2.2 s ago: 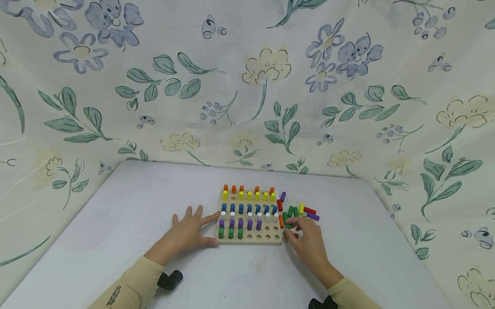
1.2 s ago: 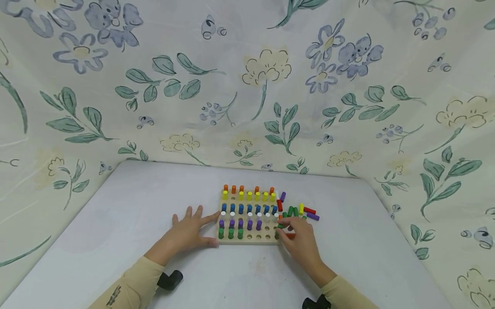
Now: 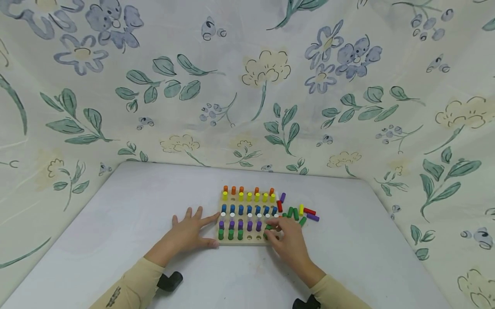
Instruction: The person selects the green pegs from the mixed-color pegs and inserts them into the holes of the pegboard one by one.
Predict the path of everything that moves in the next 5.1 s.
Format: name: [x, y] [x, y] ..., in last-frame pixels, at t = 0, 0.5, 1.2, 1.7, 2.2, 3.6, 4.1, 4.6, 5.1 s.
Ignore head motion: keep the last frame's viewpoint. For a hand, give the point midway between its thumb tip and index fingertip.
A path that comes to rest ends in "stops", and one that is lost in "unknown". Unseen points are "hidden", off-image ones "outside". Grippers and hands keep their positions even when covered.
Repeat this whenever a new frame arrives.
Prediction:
green wooden peg: [267, 232] [260, 232] [251, 235] stops
right hand: [252, 226] [246, 228] [238, 231] [237, 232] [237, 232] [249, 229] [256, 227] [262, 226] [266, 226]

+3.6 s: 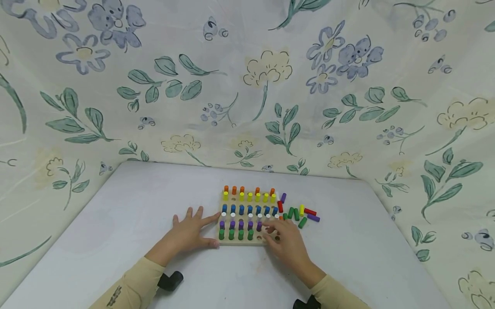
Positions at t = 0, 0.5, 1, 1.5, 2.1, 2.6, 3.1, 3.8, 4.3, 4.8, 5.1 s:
right hand: [250, 228] [256, 227] [262, 226] [266, 226] [269, 222] [271, 219] [272, 217] stops

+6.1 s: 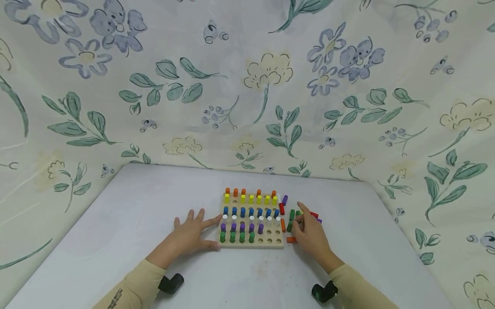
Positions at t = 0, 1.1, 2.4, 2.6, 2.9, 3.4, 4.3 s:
green wooden peg: [289, 227] [290, 227] [286, 226] [284, 227] [281, 229] [276, 232] [266, 235]
right hand: [282, 211] [275, 223] [270, 224] [269, 225] [267, 225] [262, 227] [253, 231]

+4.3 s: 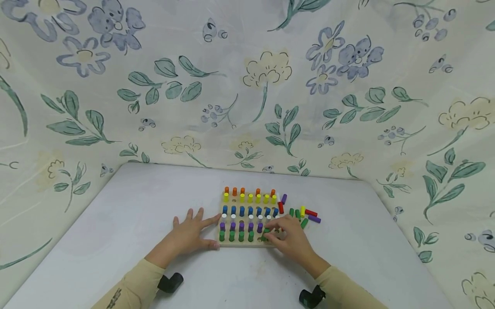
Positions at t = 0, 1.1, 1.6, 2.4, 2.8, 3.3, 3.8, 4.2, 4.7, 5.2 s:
right hand: [252, 230] [248, 234] [249, 234] [254, 232] [258, 230] [263, 229] [269, 228] [273, 227] [278, 225] [282, 223]

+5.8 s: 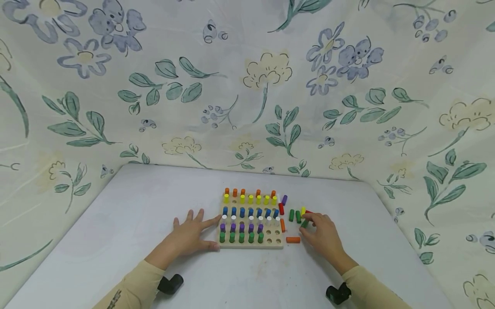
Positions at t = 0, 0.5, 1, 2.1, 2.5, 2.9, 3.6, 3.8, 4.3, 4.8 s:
green wooden peg: [305, 224] [304, 225] [304, 226] [301, 230] [303, 227] [302, 227] [301, 227] [300, 228] [297, 229] [294, 230]

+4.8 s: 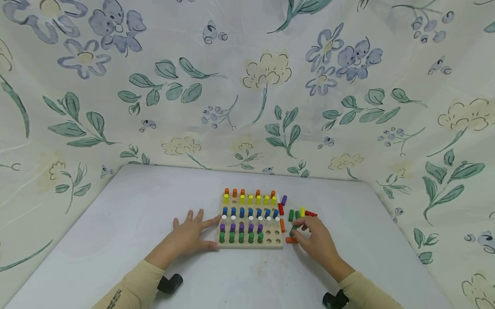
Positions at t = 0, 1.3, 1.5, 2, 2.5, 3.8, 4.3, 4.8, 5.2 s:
green wooden peg: [293, 230] [281, 235] [280, 236] [275, 237] [272, 238] stops
right hand: [279, 227] [269, 231] [266, 232] [261, 233] [259, 235] [263, 234] [269, 230] [273, 226] [278, 223]

